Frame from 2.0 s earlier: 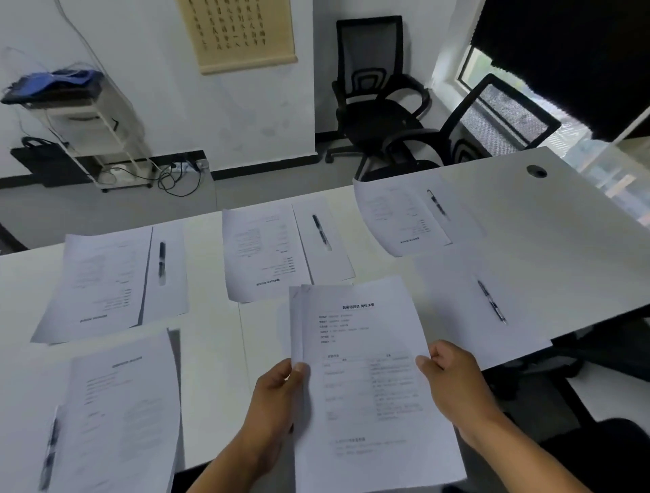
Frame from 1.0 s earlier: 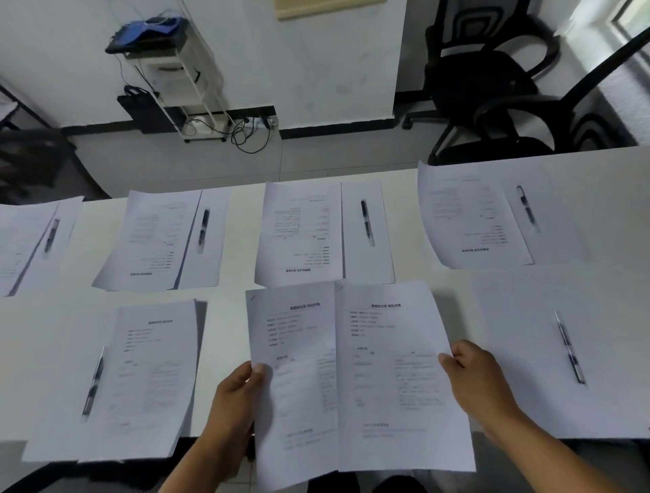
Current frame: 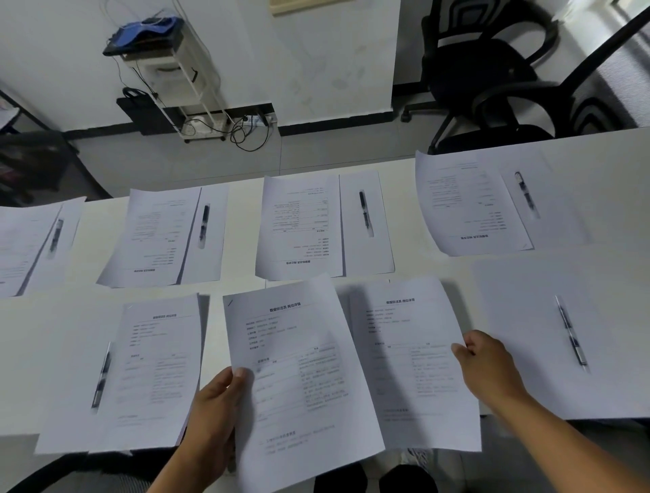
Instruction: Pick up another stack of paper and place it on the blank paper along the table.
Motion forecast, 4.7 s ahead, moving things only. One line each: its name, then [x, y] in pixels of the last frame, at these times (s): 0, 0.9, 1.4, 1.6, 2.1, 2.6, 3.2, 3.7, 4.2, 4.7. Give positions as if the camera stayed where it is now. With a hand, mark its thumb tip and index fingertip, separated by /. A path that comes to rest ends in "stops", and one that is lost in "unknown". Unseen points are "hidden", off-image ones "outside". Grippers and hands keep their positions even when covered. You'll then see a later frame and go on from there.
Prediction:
stapled printed document: [414, 364] [423, 362] [403, 354] stops
stapled printed document: [302, 384] [320, 387] [369, 365] [380, 366] [427, 364] [522, 355] [635, 364] outside [642, 332] [647, 332]
left hand: [247, 370]/[260, 374] [262, 385]/[277, 383] [315, 377]/[329, 390] [323, 367]/[334, 379] [367, 349]/[351, 372] [477, 328]/[457, 348] [571, 333]/[572, 351] [573, 321]/[564, 334] [535, 336]/[516, 320] [530, 349]/[511, 320]
right hand: [460, 347]/[469, 362] [463, 354]/[462, 355] [450, 374]/[481, 400] [458, 372]/[493, 394] [507, 367]/[539, 395] [615, 353]/outside outside outside outside outside

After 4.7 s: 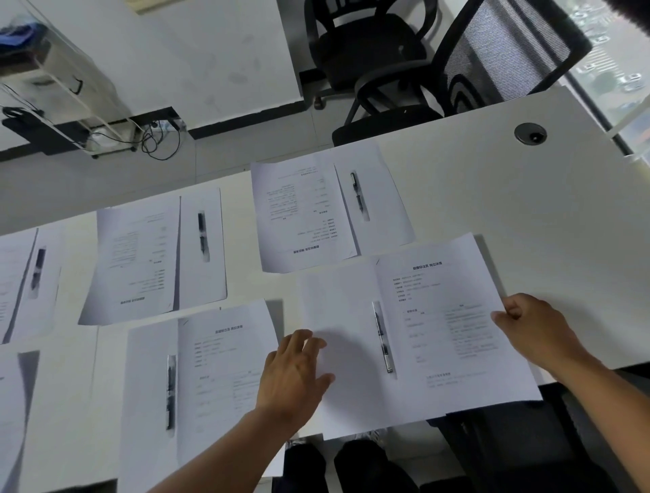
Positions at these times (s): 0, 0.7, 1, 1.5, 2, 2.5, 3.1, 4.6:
stapled printed document: [456, 327] [443, 324] stops
left hand: [333, 367]/[324, 337] [309, 365]/[300, 332] [309, 399]/[301, 357] [310, 419]/[303, 364] [338, 378]/[329, 331] [367, 388]/[353, 320] [366, 397]/[350, 342] [362, 399]/[347, 342]
right hand: [496, 312]/[497, 313] [465, 338]/[468, 305] [447, 386]/[452, 339] [465, 415]/[474, 354] [449, 343]/[448, 300] [455, 355]/[456, 305] [476, 374]/[482, 322] [473, 368]/[480, 315]

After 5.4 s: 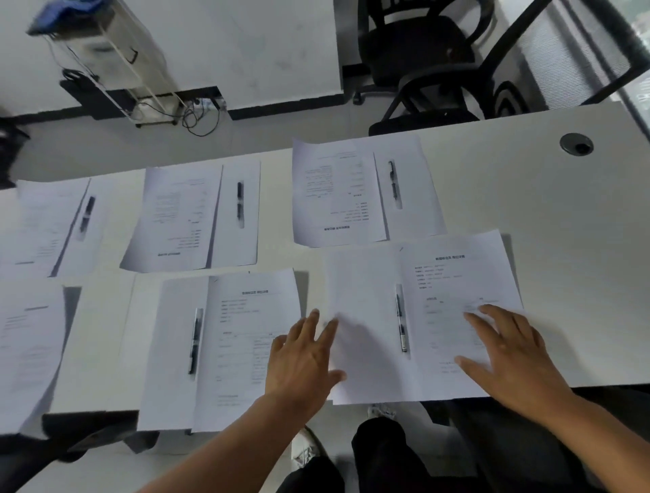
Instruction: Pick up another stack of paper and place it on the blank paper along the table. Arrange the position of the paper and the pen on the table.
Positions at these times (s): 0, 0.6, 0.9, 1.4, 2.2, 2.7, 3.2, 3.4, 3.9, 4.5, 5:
left hand: [347, 362]/[335, 305] [194, 391]/[184, 332] [150, 394]/[151, 333] [164, 400]/[172, 337] [167, 397]/[173, 336] [166, 399]/[173, 337] [165, 400]/[172, 337] [164, 400]/[171, 338] [152, 396]/[152, 329] [58, 428]/[35, 354] outside
right hand: [457, 360]/[470, 314] [277, 383]/[292, 328] [244, 390]/[263, 335] [261, 401]/[267, 336] [267, 395]/[269, 331] [268, 397]/[270, 333] [270, 397]/[272, 333] [269, 397]/[271, 333] [250, 394]/[265, 334] [98, 412]/[103, 339] outside

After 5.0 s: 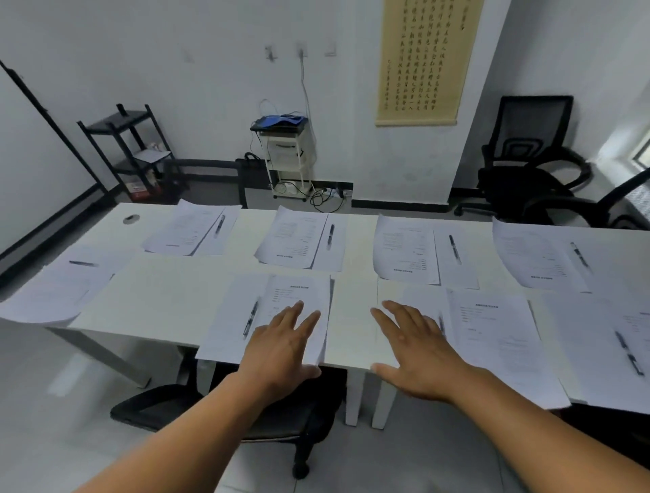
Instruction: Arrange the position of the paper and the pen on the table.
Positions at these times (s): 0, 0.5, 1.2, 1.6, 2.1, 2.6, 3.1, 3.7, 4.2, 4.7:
left hand: [322, 365]/[318, 302] [237, 364]/[237, 305] [226, 338]/[233, 301] [221, 335]/[234, 309] [225, 335]/[239, 308] [237, 332]/[250, 303] [236, 335]/[249, 306] [237, 331]/[249, 303] [234, 326]/[245, 297] [225, 306]/[229, 272]
right hand: [373, 362]/[375, 303] [293, 361]/[302, 308] [287, 337]/[299, 305] [288, 343]/[305, 313] [298, 344]/[314, 316] [309, 342]/[324, 314] [311, 343]/[326, 315] [312, 344]/[326, 314] [305, 345]/[320, 315] [272, 324]/[287, 291]

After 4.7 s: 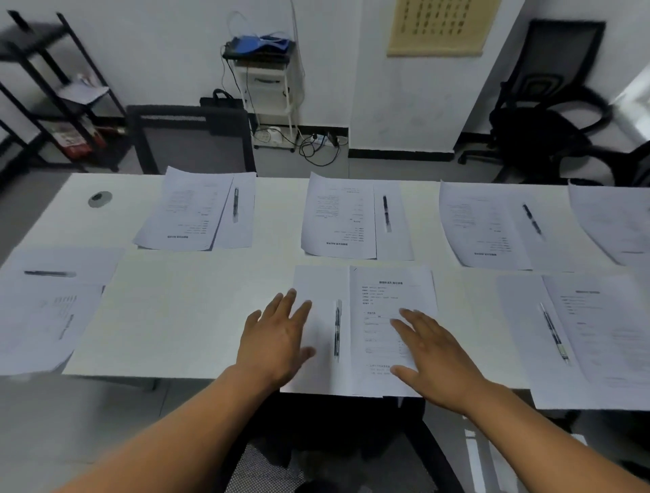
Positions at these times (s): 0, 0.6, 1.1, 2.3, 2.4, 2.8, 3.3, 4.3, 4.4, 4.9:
blank white sheet: [61, 266] [61, 266] [61, 266] [61, 266] [61, 266] [61, 266] [61, 266] [74, 273] [78, 273] [79, 275]
left hand: [317, 342]/[308, 291] [245, 383]/[218, 317] outside outside outside outside outside [11, 254]/[58, 255] [11, 256]/[55, 258] [17, 264]/[58, 260]
right hand: [391, 361]/[395, 311] [339, 370]/[336, 304] outside outside outside outside outside outside/[31, 326] outside/[22, 330] outside/[15, 331]

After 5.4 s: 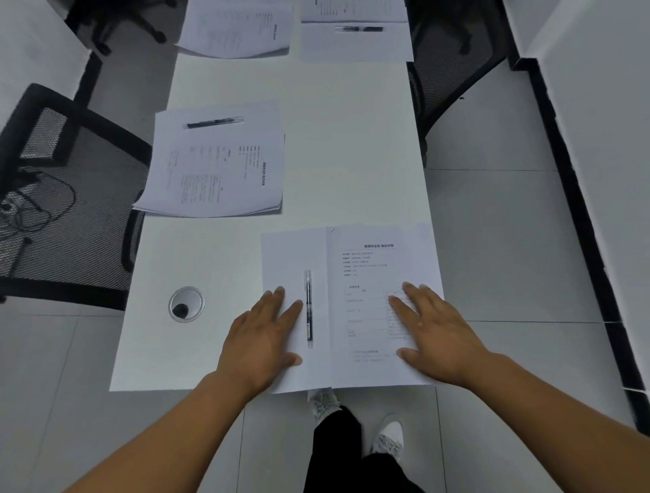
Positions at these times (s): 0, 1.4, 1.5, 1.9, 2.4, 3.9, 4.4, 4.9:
left hand: [302, 349]/[297, 290] [291, 350]/[288, 290] [292, 351]/[289, 291] [292, 347]/[289, 289] [295, 337]/[285, 284] unknown

